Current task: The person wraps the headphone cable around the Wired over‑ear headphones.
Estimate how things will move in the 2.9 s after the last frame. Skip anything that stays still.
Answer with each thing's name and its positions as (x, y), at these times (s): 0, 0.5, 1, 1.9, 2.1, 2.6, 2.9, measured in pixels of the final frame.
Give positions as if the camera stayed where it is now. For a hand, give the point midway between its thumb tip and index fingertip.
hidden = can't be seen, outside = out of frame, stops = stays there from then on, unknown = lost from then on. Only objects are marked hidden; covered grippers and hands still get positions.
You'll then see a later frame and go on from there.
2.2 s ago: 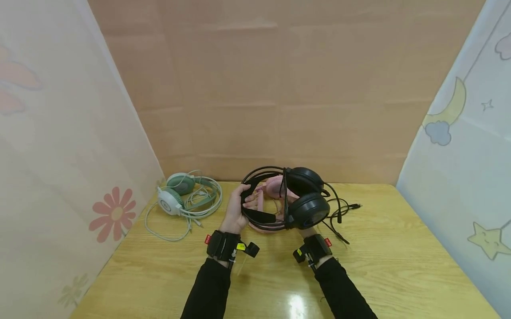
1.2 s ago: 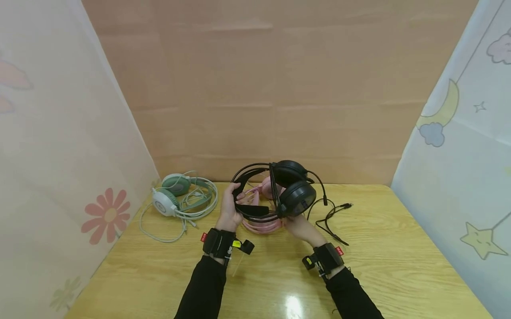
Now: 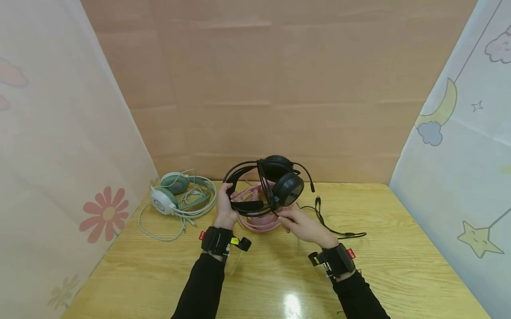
right hand: (284, 226) (286, 220) (294, 212) (293, 200) (293, 195) (296, 188) unknown

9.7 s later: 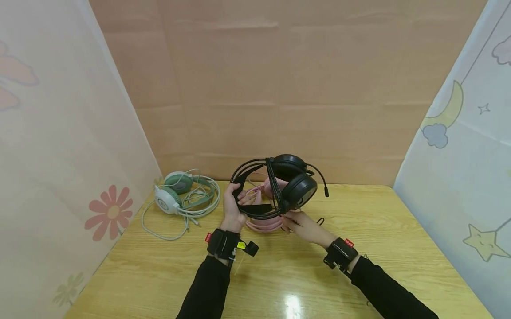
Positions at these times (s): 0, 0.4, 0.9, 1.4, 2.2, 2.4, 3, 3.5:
black over-ear headphones with cable: (274, 186) (272, 186) (267, 184) (265, 184) (263, 183) (261, 184) (265, 185) (271, 187)
right hand: (288, 226) (289, 225) (286, 219) (291, 222) (299, 206) (299, 206) (293, 201) (304, 178)

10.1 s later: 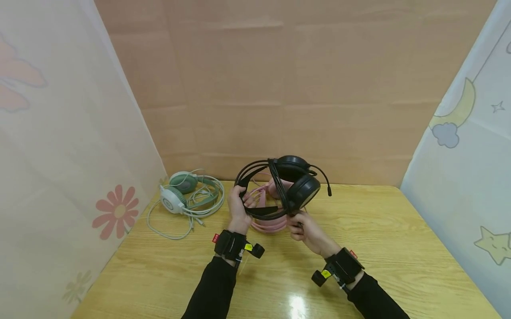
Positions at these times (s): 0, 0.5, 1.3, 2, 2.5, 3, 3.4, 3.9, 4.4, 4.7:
black over-ear headphones with cable: (278, 187) (284, 188) (312, 187) (335, 185) (349, 191) (359, 196) (364, 199) stops
left hand: (246, 192) (255, 192) (286, 186) (313, 187) (322, 192) (342, 209) (346, 216) (342, 218) (340, 219) (338, 223)
right hand: (296, 224) (298, 208) (321, 205) (341, 204) (354, 206) (366, 210) (371, 212) (369, 218) (381, 226) (384, 229)

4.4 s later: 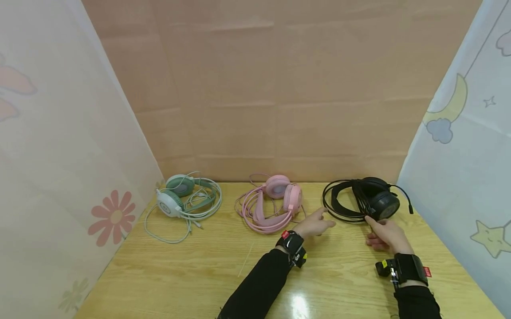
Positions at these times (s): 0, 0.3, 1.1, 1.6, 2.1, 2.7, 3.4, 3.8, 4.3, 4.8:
left hand: (337, 217) (335, 222) (309, 224) (269, 211) (251, 211) (254, 221) (259, 205) (262, 199) (260, 199) (254, 195)
right hand: (378, 223) (381, 226) (346, 211) (330, 214) (306, 203) (294, 205) (280, 218) (277, 219) (278, 222) (280, 225)

